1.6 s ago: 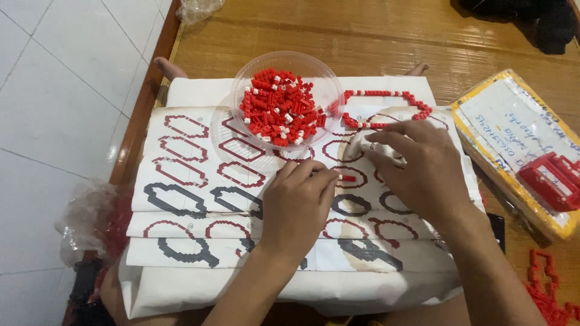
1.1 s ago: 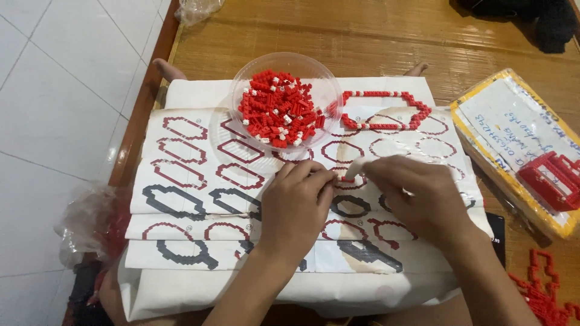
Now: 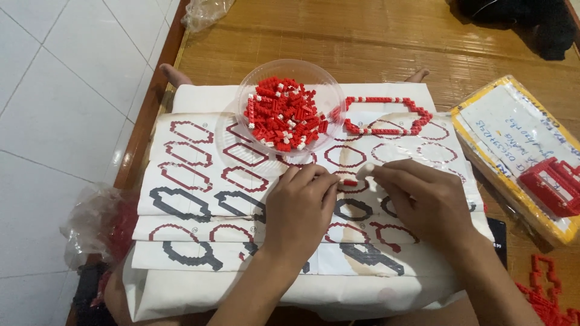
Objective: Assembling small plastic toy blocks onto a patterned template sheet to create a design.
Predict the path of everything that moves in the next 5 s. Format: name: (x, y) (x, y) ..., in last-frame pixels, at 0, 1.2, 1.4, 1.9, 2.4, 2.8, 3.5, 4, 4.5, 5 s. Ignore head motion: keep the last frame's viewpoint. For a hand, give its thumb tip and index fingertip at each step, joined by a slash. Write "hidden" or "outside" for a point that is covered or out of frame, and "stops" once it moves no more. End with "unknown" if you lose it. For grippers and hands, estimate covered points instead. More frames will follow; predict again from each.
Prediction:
small white toy mallet: (368, 171) (360, 154) (357, 156) (357, 156) (358, 158) (358, 157) (363, 155) (368, 154) stops
small red block: hidden hidden hidden hidden hidden hidden (370, 165) (386, 186) (375, 185) (349, 184)
left hand: (336, 185)/(338, 175) (329, 188)/(336, 180) (335, 187)/(338, 173) (276, 105)/(281, 96) (282, 128)/(284, 127) (289, 116)/(288, 116) (363, 166)/(370, 161) (351, 185)/(346, 183) (344, 189)/(348, 183) (340, 185)/(344, 177)
right hand: (382, 177)/(366, 169) (375, 161)/(372, 155) (375, 160)/(368, 154) (373, 162)/(367, 154) (373, 161)/(369, 154) (374, 163)/(368, 155) (363, 176)/(375, 161) (394, 194)/(385, 185) (384, 190)/(374, 185) (359, 187)/(355, 179)

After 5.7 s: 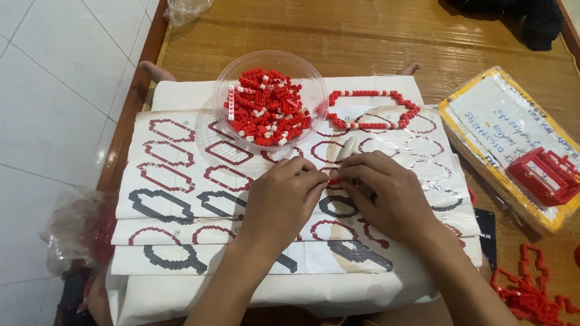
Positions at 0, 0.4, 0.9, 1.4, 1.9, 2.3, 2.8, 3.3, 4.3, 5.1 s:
clear plastic bowl of red and white blocks: (271, 101) (271, 101) (271, 101) (271, 101) (271, 101) (271, 101) (271, 101) (271, 101) (262, 93) (266, 93)
small white toy mallet: (349, 148) (349, 148) (352, 152) (341, 180) (332, 179) (348, 144) (344, 151) (352, 153) (347, 152) (346, 152)
left hand: (324, 182)/(327, 173) (327, 185)/(327, 174) (319, 183)/(323, 170) (310, 184)/(315, 179) (311, 184)/(313, 176) (307, 185)/(312, 172) (315, 181)/(316, 179) (316, 167)/(332, 169) (318, 124)/(326, 130) (316, 130)/(315, 119)
right hand: (344, 182)/(340, 176) (343, 184)/(339, 181) (372, 163)/(362, 151) (365, 187)/(350, 181) (356, 183)/(338, 178) (369, 154)/(360, 141) (361, 158)/(368, 158) (371, 158)/(381, 163) (381, 151)/(411, 183) (378, 153)/(408, 183)

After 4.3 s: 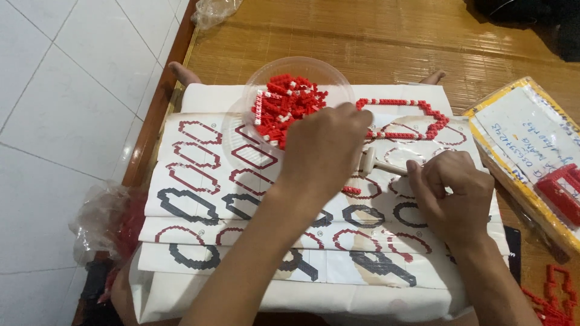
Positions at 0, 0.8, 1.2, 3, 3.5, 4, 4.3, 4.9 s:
clear plastic bowl of red and white blocks: (296, 101) (299, 101) (302, 102) (420, 111) (420, 111) (349, 76) (342, 91) (313, 108)
small white toy mallet: (377, 163) (376, 163) (376, 163) hidden (423, 150) (394, 149) (391, 149) hidden
left hand: (347, 133)/(354, 139) (344, 139)/(343, 128) (341, 145)/(341, 127) (224, 201)/(257, 159) (244, 159)/(253, 134) (314, 103)/(317, 86) (324, 145)/(332, 134) (254, 144)/(276, 127)

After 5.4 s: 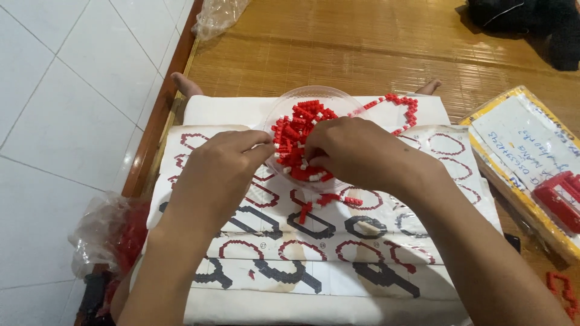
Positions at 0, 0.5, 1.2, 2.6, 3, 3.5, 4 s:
clear plastic bowl of red and white blocks: (306, 136) (329, 136) (330, 139) stops
left hand: (254, 164)/(271, 148) (280, 166)/(293, 171) (310, 158)/(304, 166) (303, 155)/(306, 152) (285, 164)/(293, 175) (310, 157)/(310, 161) (304, 168)/(300, 180)
right hand: (322, 157)/(320, 168) (376, 133)/(376, 125) (379, 133)/(381, 126) (375, 135)/(376, 128) stops

